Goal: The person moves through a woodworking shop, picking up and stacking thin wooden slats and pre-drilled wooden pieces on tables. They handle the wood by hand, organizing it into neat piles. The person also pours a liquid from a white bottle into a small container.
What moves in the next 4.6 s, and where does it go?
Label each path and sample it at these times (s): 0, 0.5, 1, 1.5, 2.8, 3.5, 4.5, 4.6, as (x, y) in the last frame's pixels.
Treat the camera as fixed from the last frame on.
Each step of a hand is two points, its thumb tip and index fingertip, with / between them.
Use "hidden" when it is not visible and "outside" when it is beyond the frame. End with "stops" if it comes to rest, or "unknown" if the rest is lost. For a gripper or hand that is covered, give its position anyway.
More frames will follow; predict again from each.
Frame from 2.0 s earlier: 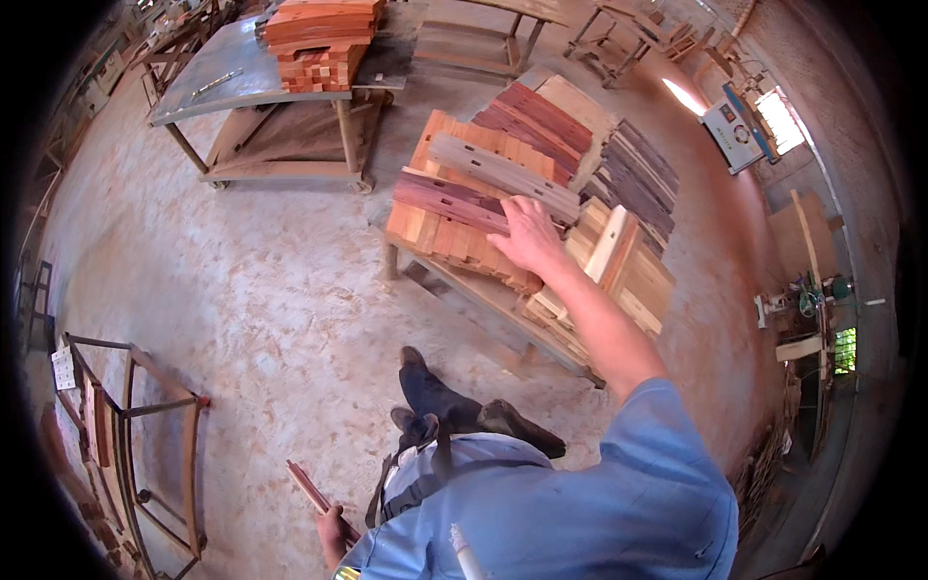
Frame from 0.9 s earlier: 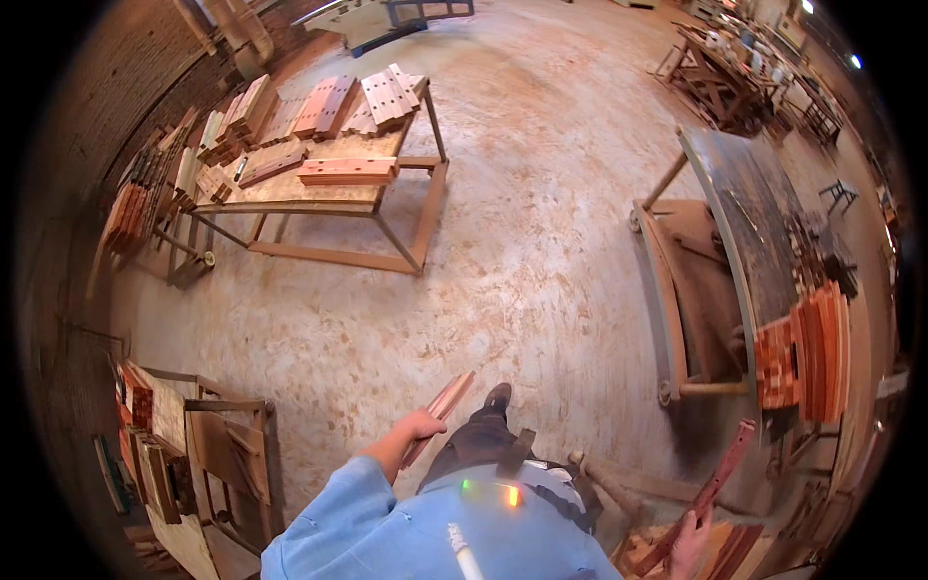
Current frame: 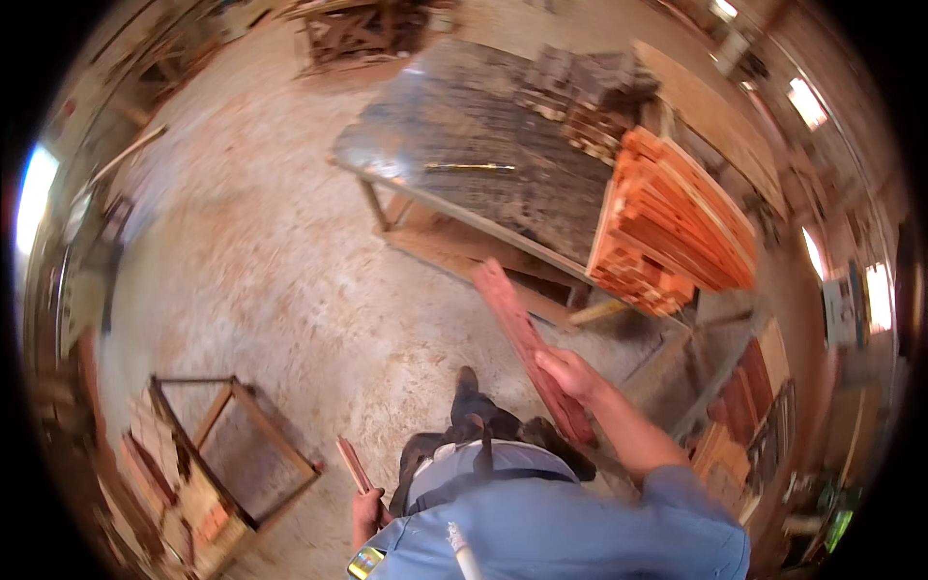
wide reddish-purple wooden piece: (532, 348) (528, 127) (506, 110) (512, 203) (267, 302) (275, 120) hidden hidden
bundle of thin pink and cream slats: (362, 486) (330, 282) (376, 145) (411, 122) (417, 109) (417, 109) hidden hidden
left hand: (380, 489)/(377, 494) (339, 299)/(327, 288) (370, 170)/(358, 147) (397, 146)/(393, 118) (463, 166)/(473, 151) (299, 229)/(337, 220) (391, 197)/(402, 193) (385, 202)/(396, 199)
right hand: (537, 358)/(525, 357) (535, 253)/(511, 263) (498, 246)/(495, 251) (473, 308)/(491, 309) (265, 332)/(289, 349) (332, 224)/(348, 230) (222, 284)/(226, 282) (213, 291)/(217, 289)

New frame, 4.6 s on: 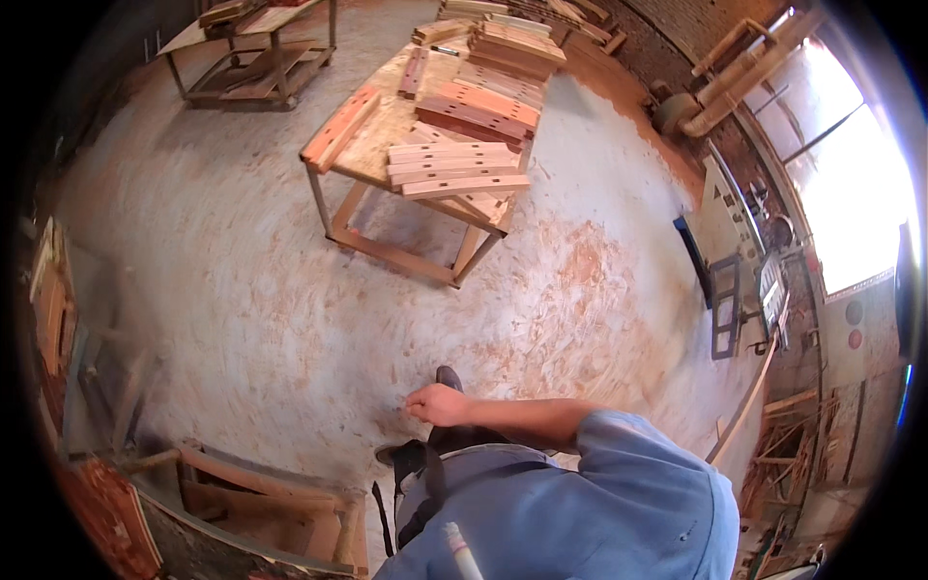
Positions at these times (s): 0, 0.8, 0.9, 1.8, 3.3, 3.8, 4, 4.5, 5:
orange mortised wooden piece: (344, 125) (344, 125) (344, 125) (344, 125) (354, 130) (371, 145) (371, 148) (365, 161) (365, 161)
orange mortised piece with pale edge: hidden (353, 130) (353, 130) (353, 130) (363, 133) (380, 148) (380, 149) (373, 165) (373, 165)
pair of orange mortised wooden pieces: (334, 123) (334, 123) (334, 123) (334, 123) (334, 123) (334, 123) (334, 123) (345, 126) (352, 107)
left hand: (306, 542)/(299, 546) (344, 417)/(344, 418) (332, 407)/(332, 412) (412, 348)/(396, 353) (347, 163)/(330, 150) (369, 175)/(348, 160) (365, 176)/(344, 159) (306, 184)/(305, 191) (305, 184)/(291, 190)
right hand: (407, 411)/(413, 413) (539, 308)/(531, 308) (546, 300)/(541, 304) (725, 158)/(722, 139) (612, 275)/(601, 288) (607, 262)/(598, 276) (604, 265)/(594, 280) stops

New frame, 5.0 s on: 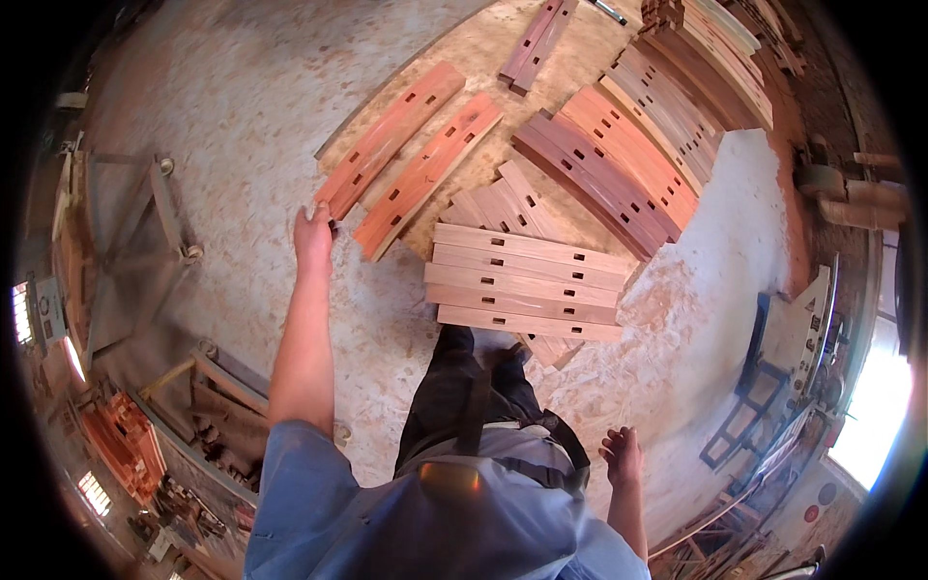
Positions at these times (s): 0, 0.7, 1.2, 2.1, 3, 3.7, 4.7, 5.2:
orange mortised wooden piece: (423, 171) (438, 151) (409, 170) (387, 183) (374, 208) (464, 196) (527, 256) (542, 254)
orange mortised piece with pale edge: (434, 180) (447, 160) (420, 175) (407, 189) (396, 212) (488, 206) (576, 305) (560, 266)
pair of orange mortised wooden pieces: (387, 139) (451, 191) stops
left hand: (324, 204)/(309, 199) (412, 218)/(385, 180) (395, 216)/(392, 195) (349, 227)/(409, 231) (350, 246)/(406, 245) (478, 325)/(436, 274) (502, 356)/(494, 331) (524, 363)/(493, 304)
right hand: (633, 427)/(619, 428) (625, 434)/(613, 434) (627, 428)/(615, 428) (625, 429)/(614, 428) (640, 426)/(631, 423) (517, 300)/(520, 272) (601, 325)/(582, 310) (563, 315)/(556, 300)

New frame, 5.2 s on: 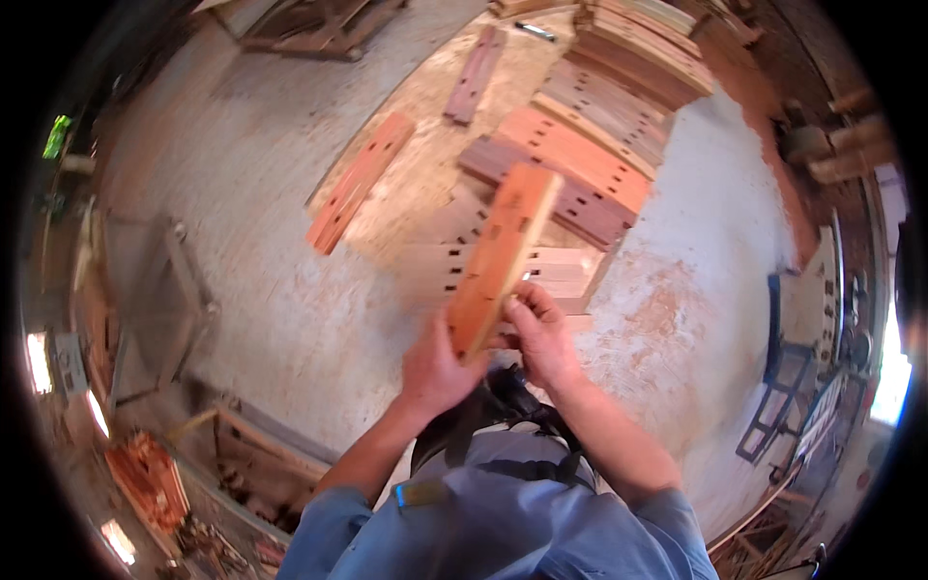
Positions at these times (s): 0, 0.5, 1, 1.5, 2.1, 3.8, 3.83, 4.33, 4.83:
orange mortised wooden piece: (492, 257) (339, 172) (359, 170) (350, 180) (350, 180) (350, 180) (350, 180) hidden hidden
orange mortised piece with pale edge: (513, 265) (355, 178) (371, 179) (372, 175) hidden hidden hidden hidden hidden
light brown mortised wooden piece: (467, 72) (467, 72) (467, 72) (469, 66) (453, 86) (344, 577) (342, 579) outside (292, 576)
purple and cream mortised wooden piece: (481, 77) (481, 77) (481, 77) (484, 70) (465, 94) (339, 564) (336, 566) (323, 574) (286, 569)
left hand: (486, 355)/(448, 303) (333, 230)/(310, 198) (341, 223)/(320, 189) (466, 115)/(441, 93) (425, 125)/(440, 126) outside/(384, 562) outside/(382, 563) outside/(365, 570) outside/(320, 567)
right hand: (507, 301)/(503, 290) (635, 351)/(632, 343) (628, 376)/(621, 374) (627, 445)/(621, 442) (645, 430)/(637, 427) outside outside (340, 576)/(340, 564) (304, 570)/(301, 558)

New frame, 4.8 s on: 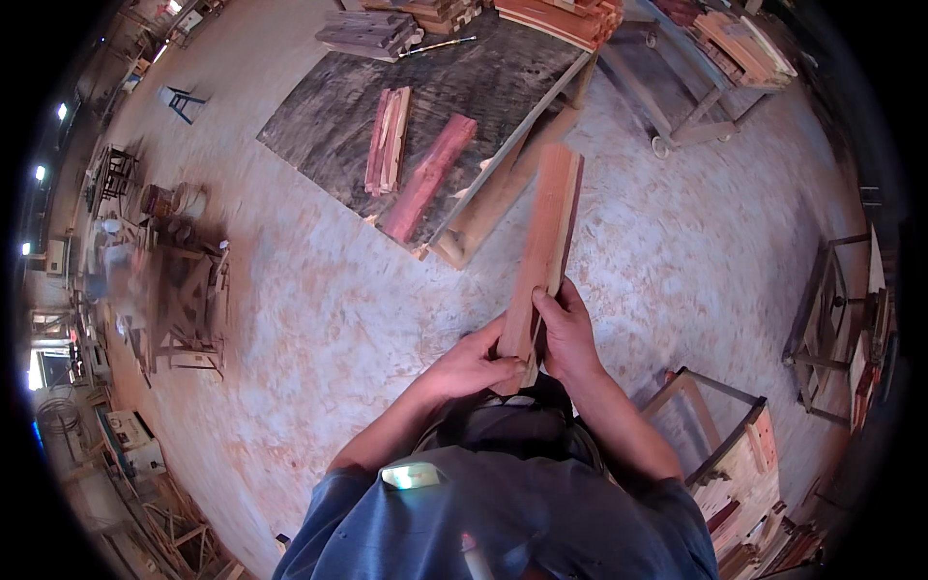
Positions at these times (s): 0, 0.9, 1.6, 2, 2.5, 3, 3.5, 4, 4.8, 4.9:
light brown mortised wooden piece: (536, 267) (373, 160) (347, 159) (348, 156) (345, 157) (348, 164) (348, 155) (369, 150) (625, 516) (617, 551)
purple and cream mortised wooden piece: (558, 268) (461, 203) (454, 200) (457, 202) (455, 201) (454, 199) (451, 194) (471, 195) hidden hidden
left hand: (517, 369)/(527, 316) (350, 206)/(384, 214) (347, 200)/(346, 206) (342, 194)/(345, 199) (325, 186)/(350, 187) (334, 191)/(348, 199) (349, 194)/(346, 196) (354, 201)/(354, 200) (555, 473)/(581, 461) (558, 504)/(588, 496)
right hand: (536, 291)/(536, 275) (467, 219)/(466, 226) (449, 218)/(451, 222) (445, 220)/(458, 223) (440, 223)/(466, 222) (440, 221)/(464, 220) (436, 218)/(460, 220) (436, 229)/(448, 234) (560, 478)/(566, 458) (569, 512)/(574, 492)

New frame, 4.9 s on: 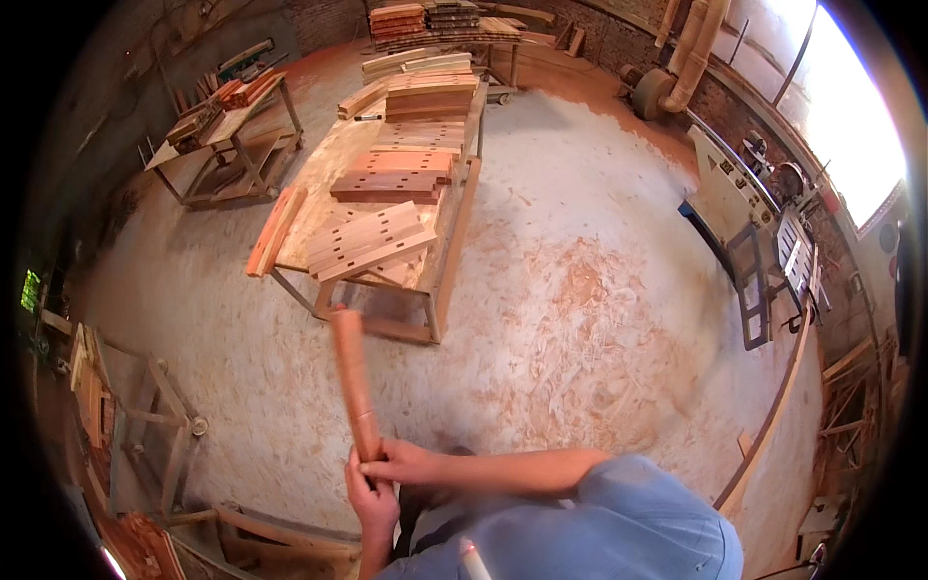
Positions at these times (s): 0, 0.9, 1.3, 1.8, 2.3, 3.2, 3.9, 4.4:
light brown mortised wooden piece: (357, 394) (590, 269) (578, 210) (548, 147) (532, 111) (529, 116) (540, 119) (547, 134)
left hand: (379, 469)/(355, 449) (551, 250)/(572, 262) (625, 182)/(633, 191) (600, 136)/(610, 140) (544, 121)/(537, 124) (538, 113)/(531, 120) (558, 117)/(548, 119) (562, 127)/(557, 132)
right hand: (363, 472)/(360, 464) (589, 293)/(591, 298) (597, 230)/(597, 234) (565, 149)/(558, 163) (557, 127)/(559, 128) (571, 114)/(563, 117) (581, 128)/(568, 126) (583, 137)/(572, 137)

